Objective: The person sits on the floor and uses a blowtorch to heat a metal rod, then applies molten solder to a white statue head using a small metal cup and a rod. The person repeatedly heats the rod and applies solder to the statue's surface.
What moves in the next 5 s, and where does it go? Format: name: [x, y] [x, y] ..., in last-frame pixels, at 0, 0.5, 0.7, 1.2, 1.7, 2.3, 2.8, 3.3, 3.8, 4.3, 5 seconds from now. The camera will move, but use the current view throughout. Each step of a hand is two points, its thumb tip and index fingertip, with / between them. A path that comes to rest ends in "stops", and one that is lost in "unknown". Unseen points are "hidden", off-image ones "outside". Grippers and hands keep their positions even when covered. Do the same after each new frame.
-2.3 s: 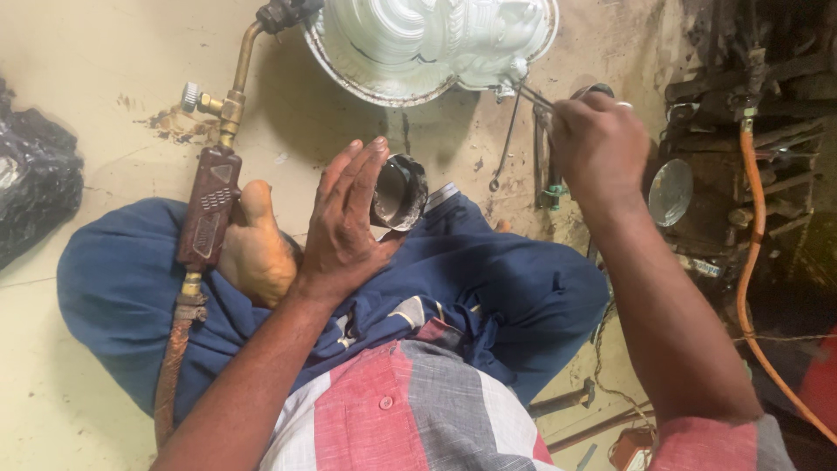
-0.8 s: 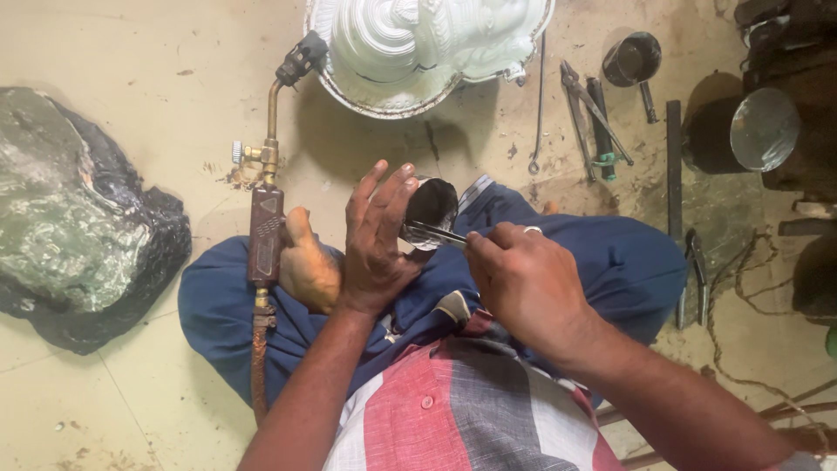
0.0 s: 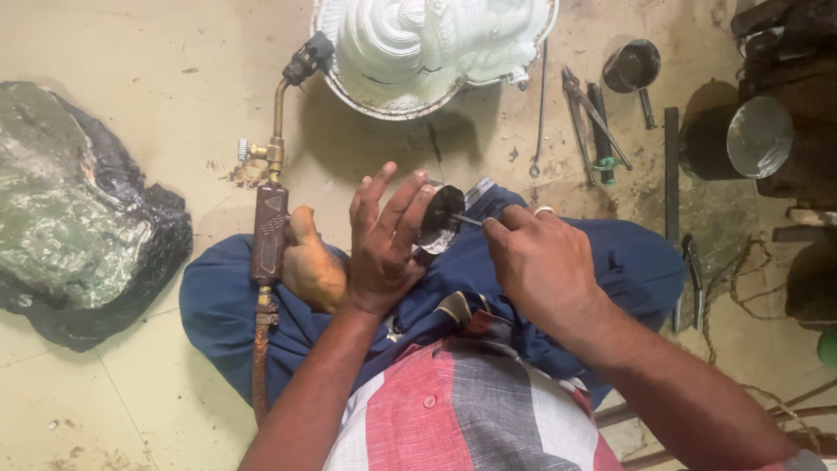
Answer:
small metal cup of dark paste: [439, 218] [430, 219] [437, 227] [436, 225] [437, 226] [438, 225] [438, 228] [440, 229] [429, 217] [427, 213] [445, 244]
steel tweezers: [476, 222] [485, 228] [475, 233] [491, 226] [485, 231] [468, 243] [476, 231] [489, 230] [502, 233] [560, 178] [558, 228]
left hand: [440, 231]/[428, 188] [454, 251]/[415, 179] [454, 257]/[424, 184] [447, 255]/[428, 183] [447, 252]/[431, 194] [451, 254]/[431, 194] [453, 260]/[428, 188] [449, 244]/[430, 190] [443, 241]/[413, 180] [442, 235]/[409, 176] [449, 294]/[440, 203]
right hand: [498, 245]/[495, 242] [514, 240]/[513, 232] [509, 247]/[500, 236] [526, 244]/[512, 228] [514, 263]/[501, 229] [505, 275]/[488, 242] [514, 252]/[497, 235] [517, 246]/[508, 237] [540, 247]/[529, 232] [597, 199]/[591, 177] [594, 239]/[591, 230]

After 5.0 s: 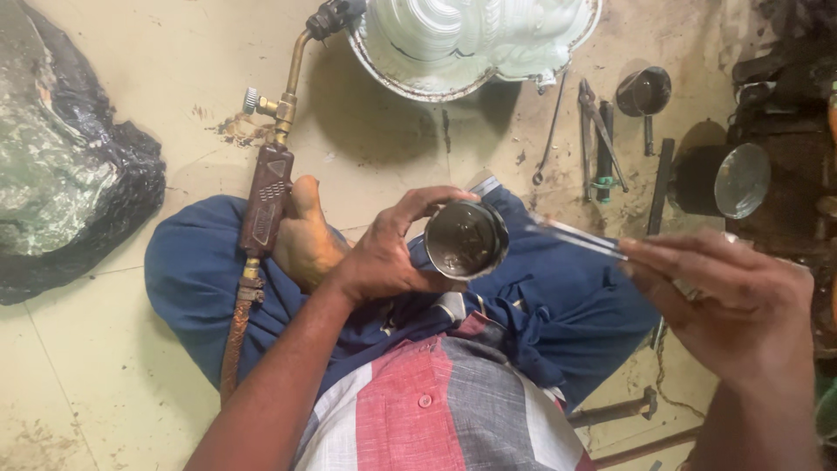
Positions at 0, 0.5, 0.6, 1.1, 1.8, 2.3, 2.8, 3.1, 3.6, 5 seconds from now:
small metal cup of dark paste: [464, 239] [473, 274] [473, 274] [471, 272] [475, 266] [472, 249] stops
steel tweezers: [588, 241] [513, 286] [511, 285] [520, 287] [531, 286] [570, 185] [604, 95] [598, 94] [586, 93] [540, 100]
left hand: [461, 291]/[466, 196] [458, 320]/[484, 235] [459, 322]/[485, 236] [459, 321]/[482, 231] [462, 316]/[479, 225] [468, 288]/[473, 210] [473, 285]/[477, 211] [472, 285]/[477, 211] [474, 283]/[476, 211] [464, 288]/[476, 214]
right hand: [625, 257]/[624, 247] [583, 332]/[543, 280] [576, 330]/[540, 283] [580, 329]/[554, 287] [576, 316]/[562, 287] [673, 195]/[673, 200] [651, 109]/[641, 107] [639, 107]/[631, 105] [619, 99]/[613, 101] [569, 129]/[563, 118]

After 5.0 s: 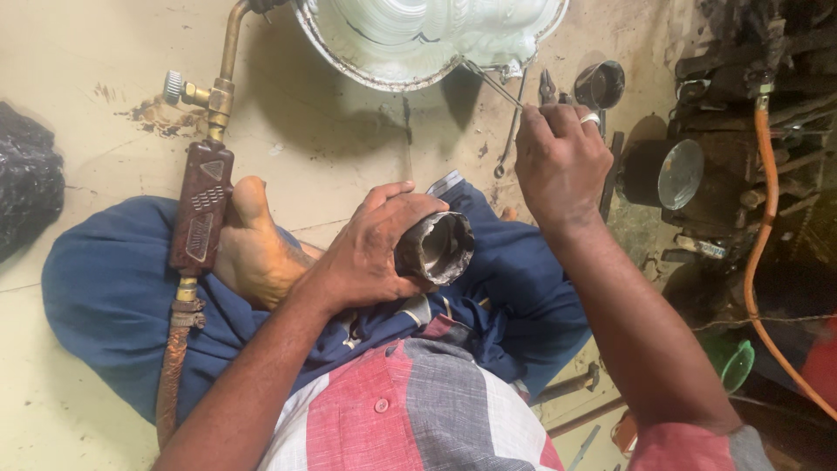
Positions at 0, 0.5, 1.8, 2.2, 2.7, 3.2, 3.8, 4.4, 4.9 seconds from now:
small metal cup of dark paste: [437, 247] [437, 248] [428, 236] [414, 201] [403, 193] [405, 193] [419, 200] [421, 207] [410, 205]
steel tweezers: [504, 90] [467, 121] [467, 117] [490, 235] [468, 219] [472, 216] [454, 213] [466, 233] [472, 236]
left hand: [430, 284]/[443, 208] [426, 283]/[443, 208] [421, 273]/[428, 199] [418, 223]/[405, 166] [415, 218]/[392, 156] [415, 220]/[391, 150] [430, 231]/[405, 157] [428, 248]/[410, 168] [426, 228]/[401, 171]
right hand: [531, 121]/[527, 110] [487, 146]/[489, 137] [481, 124]/[478, 119] [516, 258]/[513, 242] [491, 241]/[490, 228] [501, 241]/[498, 228] [472, 236]/[473, 223] [496, 263]/[493, 243] [501, 271]/[497, 251]

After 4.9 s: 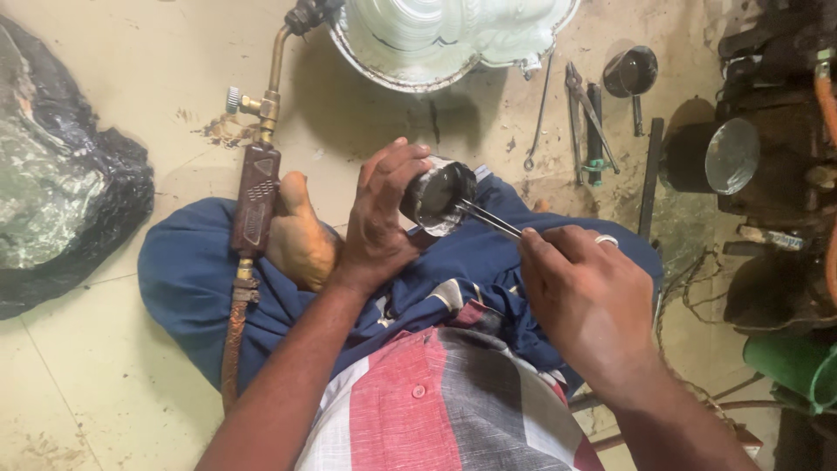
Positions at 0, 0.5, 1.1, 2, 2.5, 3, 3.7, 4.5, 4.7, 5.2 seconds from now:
steel tweezers: [498, 222] [481, 203] [548, 184] [527, 85] [525, 84] [526, 83] [528, 85] [539, 87] stops
left hand: [455, 220]/[429, 163] [452, 218]/[427, 166] [453, 204]/[415, 151] stops
right hand: [528, 256]/[523, 236] [503, 228]/[500, 219] [590, 205]/[585, 197] [552, 115]/[543, 98] [555, 115]/[546, 100] [557, 116]/[550, 103] [563, 116]/[555, 101] [570, 113]/[564, 100] stops

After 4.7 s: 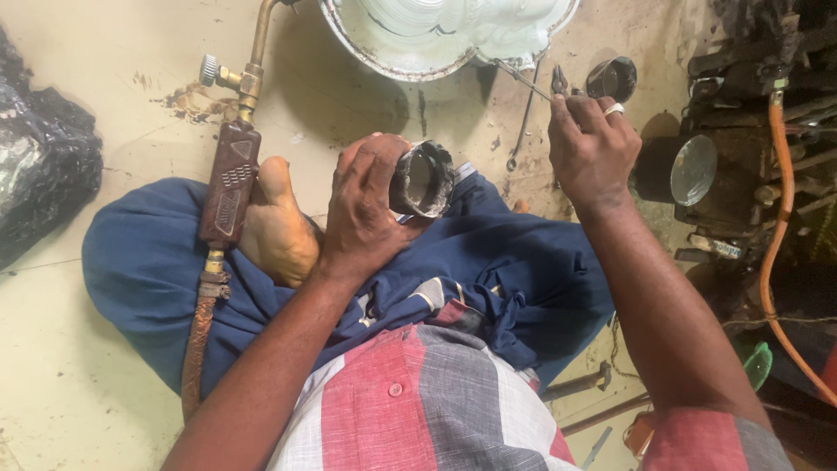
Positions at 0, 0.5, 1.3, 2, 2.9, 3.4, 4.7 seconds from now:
small metal cup of dark paste: [422, 179] [423, 179] [421, 179] [419, 177] [417, 171] [395, 146] [395, 146]
steel tweezers: [530, 85] [530, 84] [529, 84] [530, 83] [498, 170] [492, 170] [525, 184]
brass blowtorch with brown handle and hose: [242, 123] [242, 123] [242, 123] [242, 123] [242, 123] [242, 123] [425, 170]
left hand: [439, 201]/[407, 142] [441, 200]/[407, 142] [442, 202]/[406, 142] [440, 201]/[404, 141] [412, 201]/[402, 137] [380, 185]/[356, 121] [408, 263]/[404, 249]
right hand: [559, 113]/[555, 99] [559, 111]/[555, 97] [560, 109]/[554, 97] [560, 107]/[556, 93] [518, 184]/[520, 178] [519, 182]/[516, 180] [392, 202]/[411, 186]

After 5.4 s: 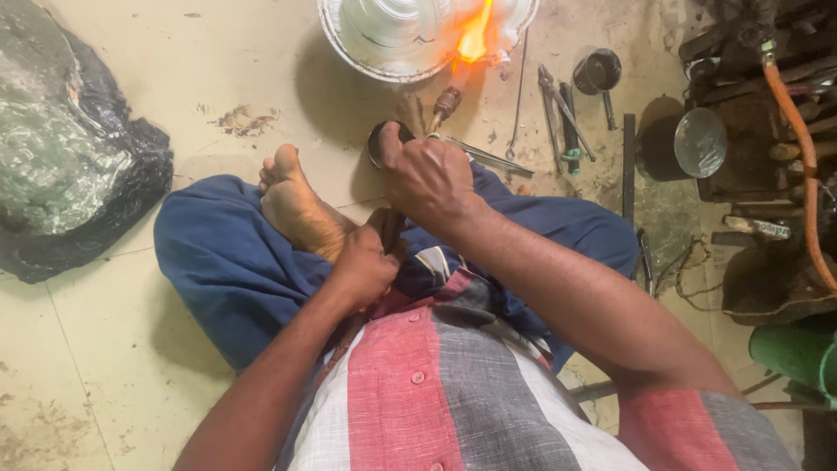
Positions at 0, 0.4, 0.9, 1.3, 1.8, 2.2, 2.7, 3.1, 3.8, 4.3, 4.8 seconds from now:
brass blowtorch with brown handle and hose: [416, 164] [416, 161] [415, 159] [415, 158] [404, 171] [394, 185] [389, 187] [382, 187] [395, 182] stops
thin metal rod with loop end: [519, 94] [519, 94] [519, 94] [519, 94] [519, 94] [519, 94] [520, 75] [525, 62] [359, 40] [386, 56] [384, 69]
left hand: [403, 245]/[396, 230] [402, 242]/[397, 226] [398, 243]/[394, 227] [397, 242]/[392, 227] [396, 241]/[386, 219] [394, 242]/[387, 225] [390, 240]/[384, 223] [384, 241]/[377, 223] [397, 240]/[390, 223] stops
right hand: [398, 162]/[399, 126] [396, 162]/[395, 141] [394, 167]/[390, 142] [374, 172]/[384, 131] [385, 190]/[384, 150] [422, 179]/[438, 136] [516, 127]/[531, 111] [545, 118]/[546, 123] [379, 176]/[384, 147] [389, 180]/[399, 146] [396, 176]/[403, 141]

